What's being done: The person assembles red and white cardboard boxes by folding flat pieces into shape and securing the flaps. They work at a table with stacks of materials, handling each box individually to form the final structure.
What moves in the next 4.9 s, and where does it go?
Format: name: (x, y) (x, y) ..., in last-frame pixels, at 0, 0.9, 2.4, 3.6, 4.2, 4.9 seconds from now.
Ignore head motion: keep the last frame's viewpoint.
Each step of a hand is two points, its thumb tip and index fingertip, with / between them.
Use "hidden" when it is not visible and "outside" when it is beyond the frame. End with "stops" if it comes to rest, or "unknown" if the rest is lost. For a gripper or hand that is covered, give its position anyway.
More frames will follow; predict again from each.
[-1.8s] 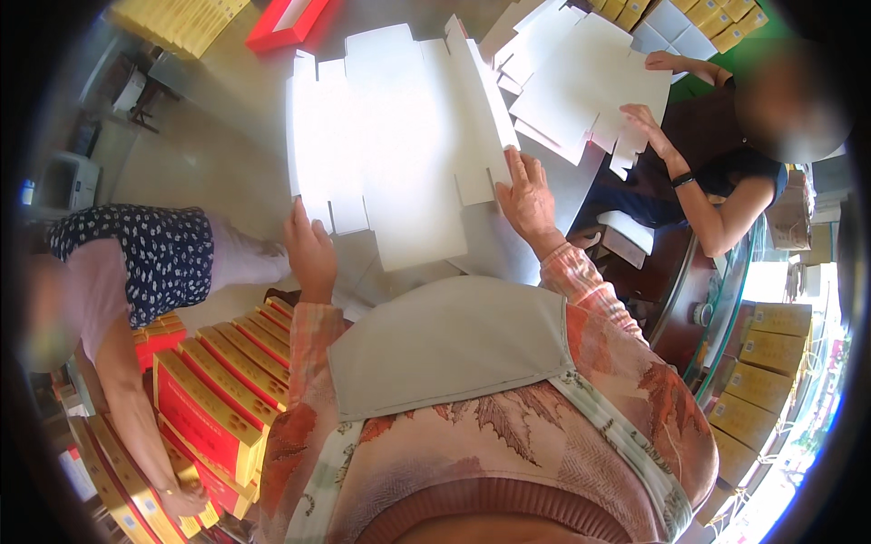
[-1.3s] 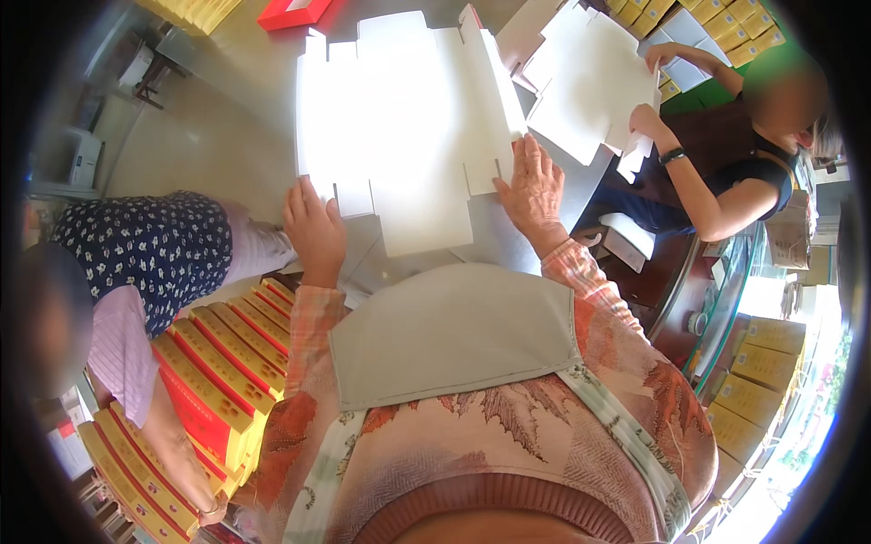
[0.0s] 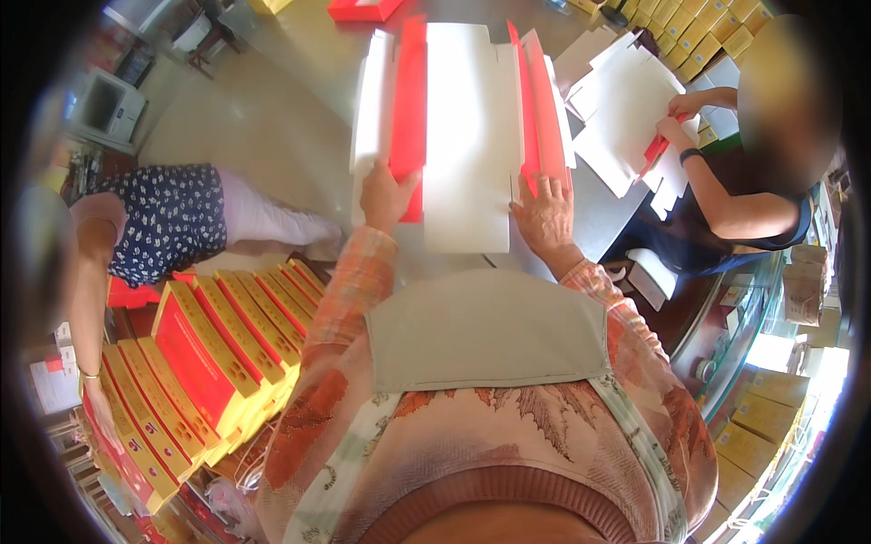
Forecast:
red and white cardboard box: (463, 129) (467, 122) (457, 129) (447, 146) (435, 147) (443, 152)
left hand: (413, 172)/(387, 160) (405, 162)/(402, 125) (418, 205)/(421, 190) (447, 219)/(447, 212) (426, 262)/(442, 224) (436, 233)/(441, 220)
right hand: (513, 211)/(523, 177) (508, 174)/(540, 153) (528, 156)/(517, 154) (498, 199)/(497, 199) (497, 200)/(487, 198) (510, 222)/(482, 210)

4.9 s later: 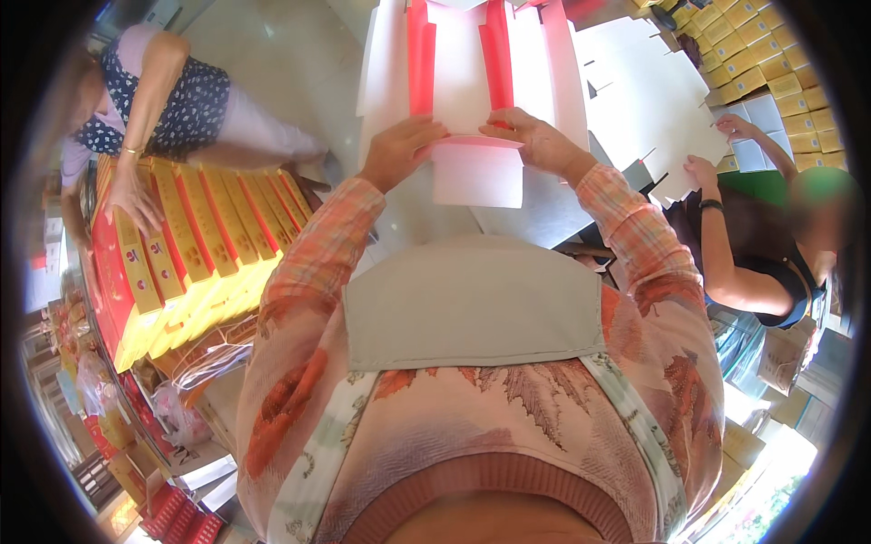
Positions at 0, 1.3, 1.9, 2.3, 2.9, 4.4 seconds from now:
left hand: (434, 142)/(442, 129) (434, 153)/(450, 135) (436, 139)/(440, 125) (435, 125)/(423, 97) (452, 127)/(455, 95) (448, 148)/(451, 135)
right hand: (506, 152)/(483, 132) (505, 143)/(488, 130) (501, 125)/(508, 126) (501, 119)/(517, 129) (509, 118)/(514, 102) (492, 145)/(492, 141)

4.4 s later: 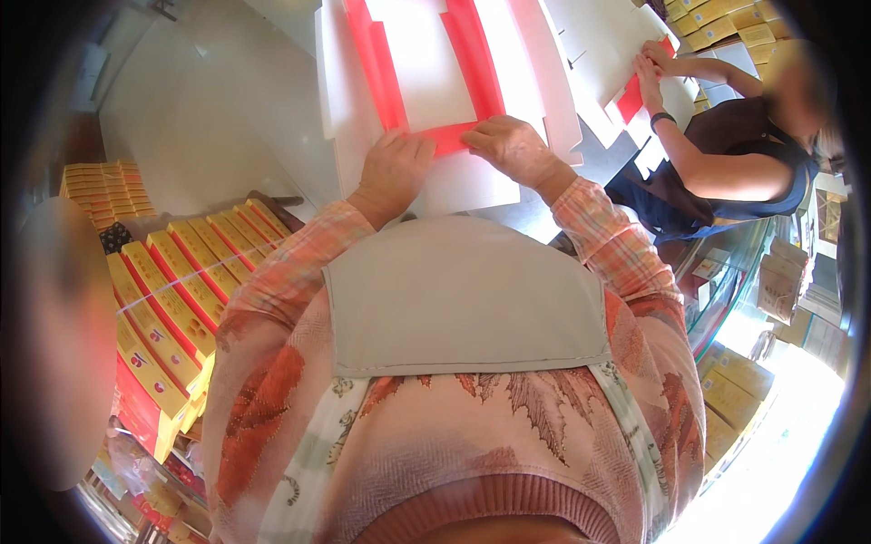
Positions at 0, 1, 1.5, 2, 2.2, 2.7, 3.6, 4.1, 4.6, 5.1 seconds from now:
red and white cardboard box: (425, 68) (443, 69) (444, 72) (443, 72) (436, 69) stops
left hand: (428, 160)/(428, 146) (445, 176)/(440, 164) (418, 198)/(425, 158) (403, 175)/(416, 144) (404, 164)/(417, 138) (404, 155)/(415, 135) (352, 82)/(392, 43) (348, 83)/(389, 45) (400, 188)/(427, 153) (417, 172)/(417, 154)
right hand: (474, 148)/(473, 144) (472, 161)/(466, 163) (463, 166)/(462, 165) (463, 167)/(461, 165) (462, 168)/(461, 166) (462, 169)/(461, 165) (461, 167)/(458, 163) (458, 165)/(457, 162) (458, 168)/(457, 160) (451, 178)/(432, 158)

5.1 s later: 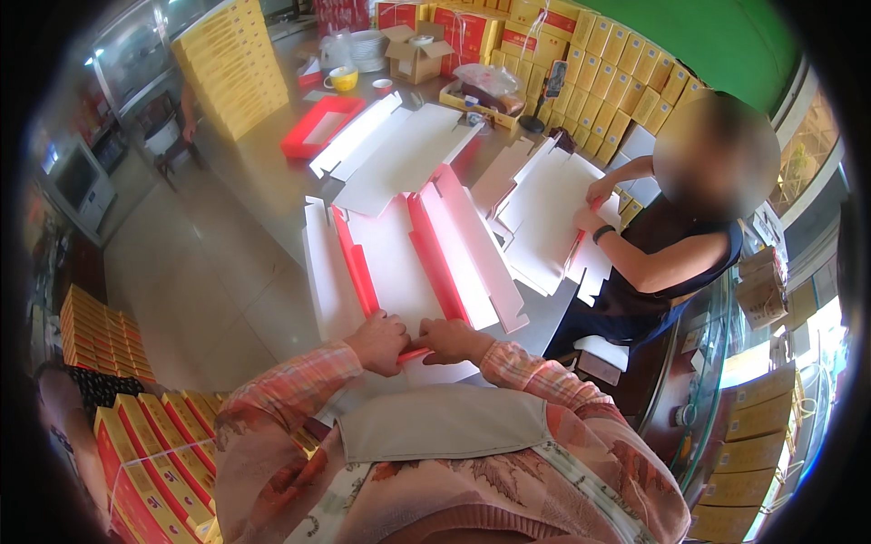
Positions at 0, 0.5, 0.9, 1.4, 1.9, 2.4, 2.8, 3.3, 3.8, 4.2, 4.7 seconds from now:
red and white cardboard box: (397, 276) (397, 275) (398, 274) (383, 284) (354, 296) (407, 293) (452, 314) (450, 313) (449, 313) (451, 314) (450, 306)
left hand: (398, 362)/(396, 348) (400, 363)/(395, 355) (402, 368)/(401, 355) (344, 360)/(346, 351) (323, 382)/(320, 383) (311, 352)/(316, 352) (379, 383)/(378, 374) (383, 375)/(387, 371) (386, 379)/(388, 361) (378, 383)/(381, 365) (373, 354)/(375, 349)
right hand: (427, 363)/(409, 349) (427, 363)/(412, 349) (423, 361)/(415, 352) (425, 338)/(419, 339) (384, 347)/(385, 341) (416, 355)/(416, 353) (439, 370)/(435, 350) (432, 378)/(431, 353) (410, 389)/(397, 367) (412, 392)/(391, 371) (447, 370)/(432, 344)

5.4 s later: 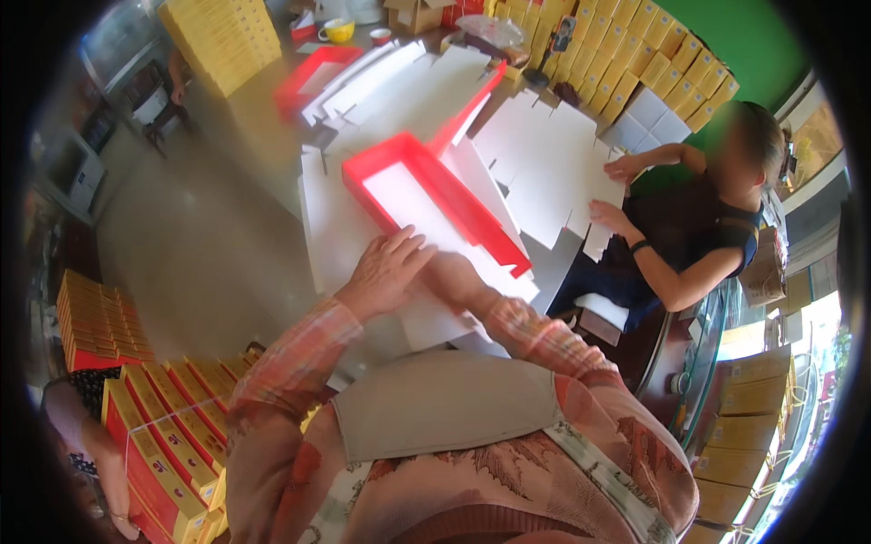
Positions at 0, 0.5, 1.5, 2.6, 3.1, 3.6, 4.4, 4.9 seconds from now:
red and white cardboard box: (429, 224) (406, 242) (381, 220) (384, 223) stops
left hand: (409, 281)/(431, 247) (392, 314)/(406, 293) (366, 283)/(367, 279) (374, 289)/(379, 273) (370, 293)/(382, 274) (376, 331)/(389, 282) (364, 295)/(381, 277) (371, 298)/(385, 282)
right hand: (423, 273)/(425, 270) (511, 238)/(475, 226) (430, 259)/(438, 259) (425, 270)/(432, 270) (429, 271)/(433, 269) (429, 270)/(435, 267) (449, 273)/(421, 270) (450, 285)/(416, 277)

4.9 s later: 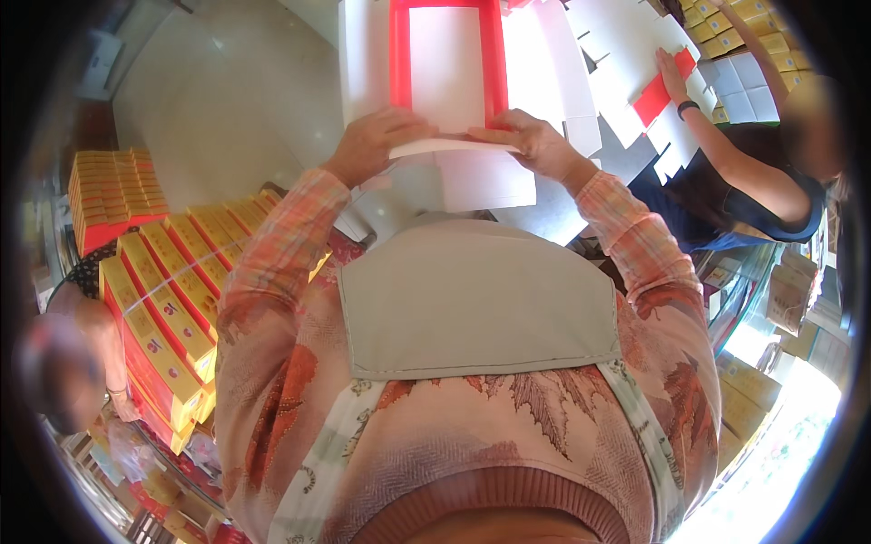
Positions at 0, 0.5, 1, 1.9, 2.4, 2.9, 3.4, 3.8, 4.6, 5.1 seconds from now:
red and white cardboard box: (446, 65) (447, 74) (450, 67) (448, 65) (442, 68) (459, 61) (456, 65) (454, 74) (444, 87) (444, 92)
left hand: (412, 145)/(433, 129) (424, 153)/(427, 139) (430, 115)/(412, 82) (464, 143)/(446, 109) (458, 128)/(461, 130) (456, 104)/(445, 96) (443, 140)/(440, 131) (460, 159)/(452, 154) (433, 170)/(434, 147) (431, 177)/(434, 159)
right hand: (508, 149)/(472, 131) (497, 145)/(496, 133) (497, 119)/(502, 109) (479, 146)/(478, 125) (477, 150)/(471, 123) (479, 143)/(479, 125) (485, 134)/(483, 135) (489, 149)/(480, 146) (493, 157)/(470, 159) (476, 182)/(454, 167)

